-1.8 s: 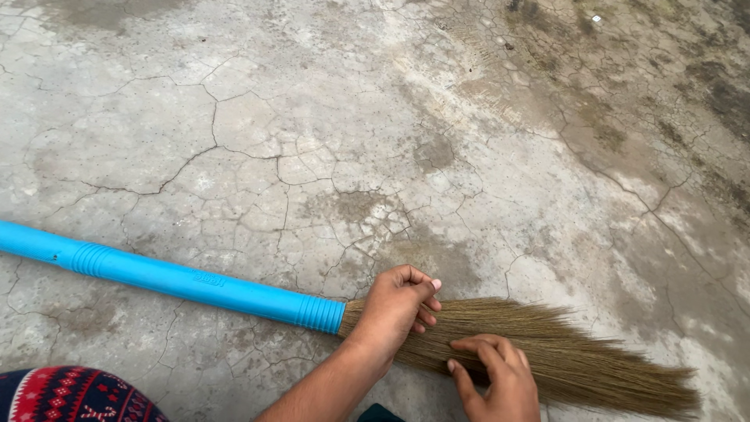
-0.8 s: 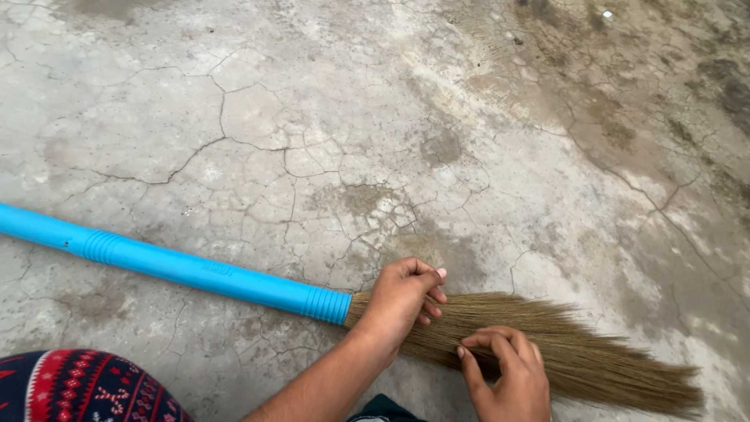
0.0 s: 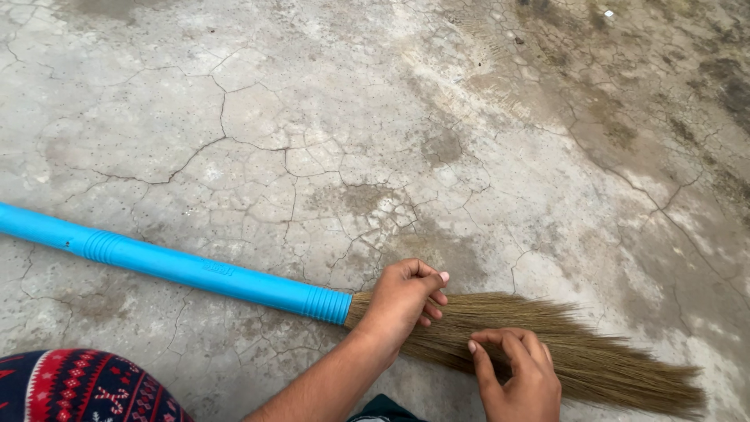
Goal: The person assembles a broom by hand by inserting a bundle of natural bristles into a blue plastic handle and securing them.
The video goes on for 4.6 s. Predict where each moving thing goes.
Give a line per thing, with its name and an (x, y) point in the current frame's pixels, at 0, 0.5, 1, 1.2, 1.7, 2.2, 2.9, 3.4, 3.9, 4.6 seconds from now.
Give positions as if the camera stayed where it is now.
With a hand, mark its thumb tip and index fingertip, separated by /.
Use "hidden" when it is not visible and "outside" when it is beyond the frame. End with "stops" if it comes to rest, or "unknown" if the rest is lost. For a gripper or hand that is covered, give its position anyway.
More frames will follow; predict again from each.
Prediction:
left hand: (445, 275)/(442, 288) (453, 288)/(448, 293) (464, 334)/(466, 337) (463, 332)/(464, 335) (471, 338)/(464, 335) (468, 323)/(463, 326) (464, 317)/(462, 323) (466, 331)/(467, 325) (452, 324)/(461, 325) (448, 327)/(457, 330)
right hand: (473, 346)/(479, 341) (470, 345)/(476, 343) (483, 344)/(485, 340) (491, 343)/(493, 338) (499, 339)/(501, 333) (490, 340)/(491, 336) (497, 332)/(498, 336) (496, 336)/(495, 330) (501, 337)/(513, 322) (508, 335)/(532, 320)

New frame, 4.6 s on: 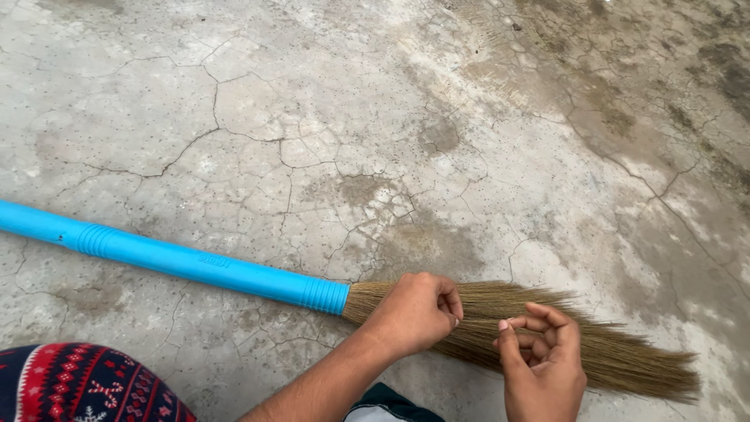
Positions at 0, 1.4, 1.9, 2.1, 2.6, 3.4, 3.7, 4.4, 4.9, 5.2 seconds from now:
thin loose broom straw: (482, 321) (483, 316) (475, 317) (472, 316) (475, 321) (478, 320) (480, 322) (483, 322) (494, 316) (502, 316)
right hand: (506, 326)/(529, 310) (512, 328)/(509, 315) (493, 332)/(491, 317) (487, 332)/(485, 318) (491, 331)/(497, 324) (503, 328)/(525, 328) (503, 327)/(527, 327) (514, 324)/(545, 329) (539, 321)/(572, 326) (551, 319)/(584, 327)

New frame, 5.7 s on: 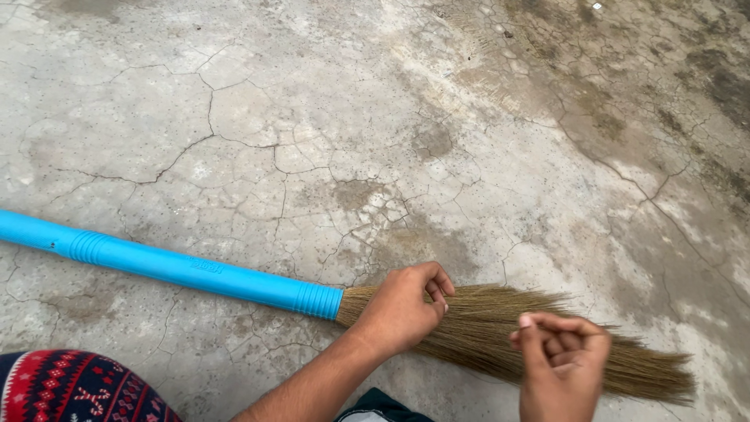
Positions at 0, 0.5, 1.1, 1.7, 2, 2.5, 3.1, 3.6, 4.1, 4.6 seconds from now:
thin loose broom straw: (489, 313) (477, 264) (465, 316) (464, 325) (463, 321) (464, 317) (490, 277) (471, 320) (474, 321) (463, 322)
left hand: (436, 309)/(445, 298) (436, 299)/(442, 293) (450, 315)/(447, 313) (445, 325)/(452, 324) (446, 322)/(450, 321) (449, 316)/(448, 313) (450, 311)/(448, 309) (442, 324)/(447, 323) (436, 322)/(449, 317) (442, 322)/(452, 318)
right hand: (528, 325)/(556, 324) (528, 337)/(534, 320) (479, 332)/(475, 323) (471, 330)/(469, 323) (472, 330)/(470, 321) (472, 328)/(470, 324) (481, 332)/(475, 332) (494, 326)/(492, 324) (504, 324)/(503, 322) (473, 326)/(472, 324)

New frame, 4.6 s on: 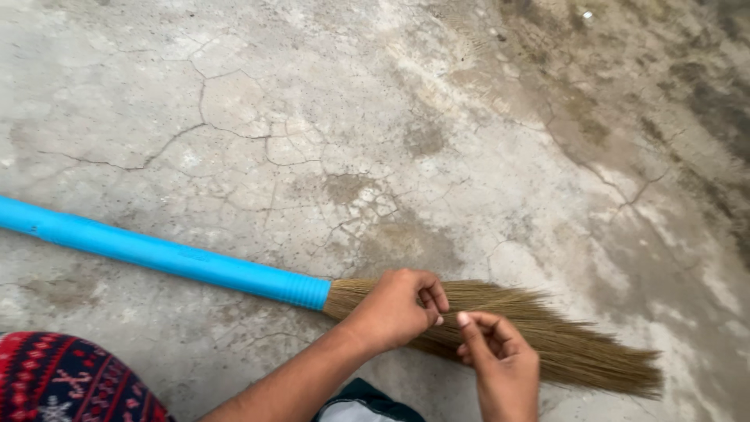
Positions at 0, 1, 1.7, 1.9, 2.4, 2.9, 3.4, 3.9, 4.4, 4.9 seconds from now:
thin loose broom straw: (452, 314) (448, 306) (452, 310) (454, 311) (452, 308) (452, 311) (453, 315) (454, 314) (452, 312) (484, 271)
left hand: (432, 313)/(442, 309) (441, 292)/(438, 291) (438, 306)/(438, 306) (435, 311)/(437, 313) (440, 306)/(437, 309) (444, 307)/(440, 310) (446, 314)/(443, 313) (446, 310)/(443, 311) (439, 303)/(442, 303) (442, 296)/(440, 300)

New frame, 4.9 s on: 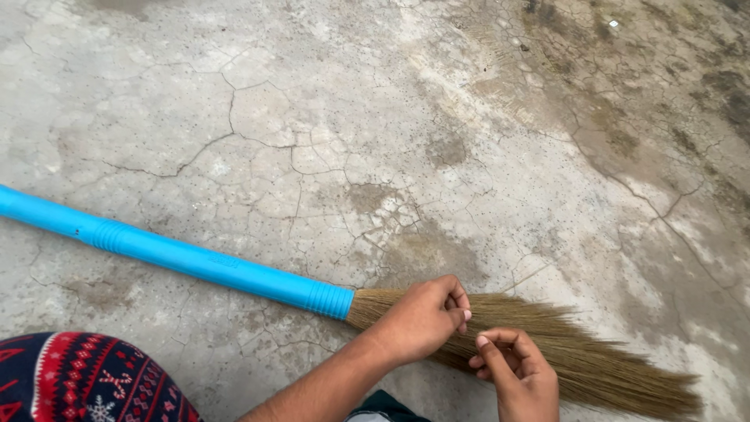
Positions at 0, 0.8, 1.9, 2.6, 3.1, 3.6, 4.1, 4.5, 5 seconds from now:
left hand: (465, 312)/(464, 315) (451, 334)/(442, 325) (435, 350)/(431, 320) (467, 300)/(478, 262) (423, 340)/(440, 322) (420, 338)/(438, 324) (426, 345)/(438, 327) (417, 340)/(433, 325) (419, 339)/(431, 325)
right hand: (485, 344)/(483, 339) (486, 335)/(487, 326) (444, 369)/(464, 317) (496, 337)/(511, 327) (465, 363)/(470, 333) (473, 356)/(478, 343) (455, 362)/(467, 318) (460, 363)/(467, 335) (458, 364)/(459, 335)

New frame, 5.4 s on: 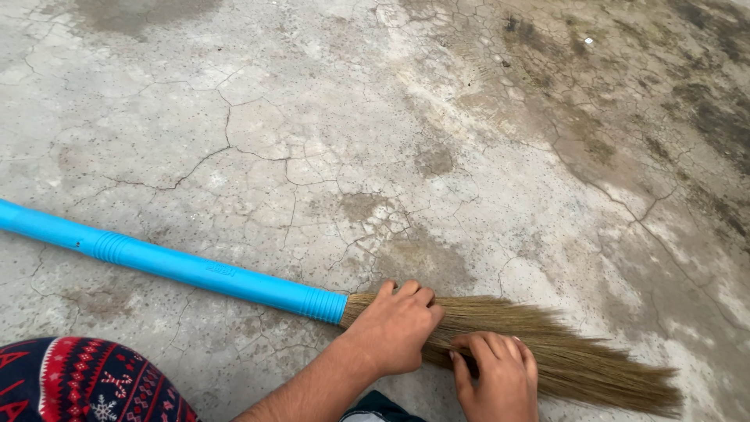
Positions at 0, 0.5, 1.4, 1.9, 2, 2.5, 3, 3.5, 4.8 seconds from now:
left hand: (408, 345)/(424, 327) (415, 342)/(427, 325) (415, 338)/(428, 319) (413, 336)/(427, 323) (410, 342)/(424, 326) (408, 348)/(420, 334) (417, 352)/(424, 328) (410, 349)/(425, 329) (415, 344)/(438, 317)
right hand: (460, 361)/(457, 343) (454, 359)/(459, 331) (467, 360)/(472, 344) (469, 359)/(473, 343) (469, 359)/(473, 341) (469, 360)/(473, 344) (449, 364)/(468, 339) (469, 361)/(472, 340) (459, 403)/(453, 374)

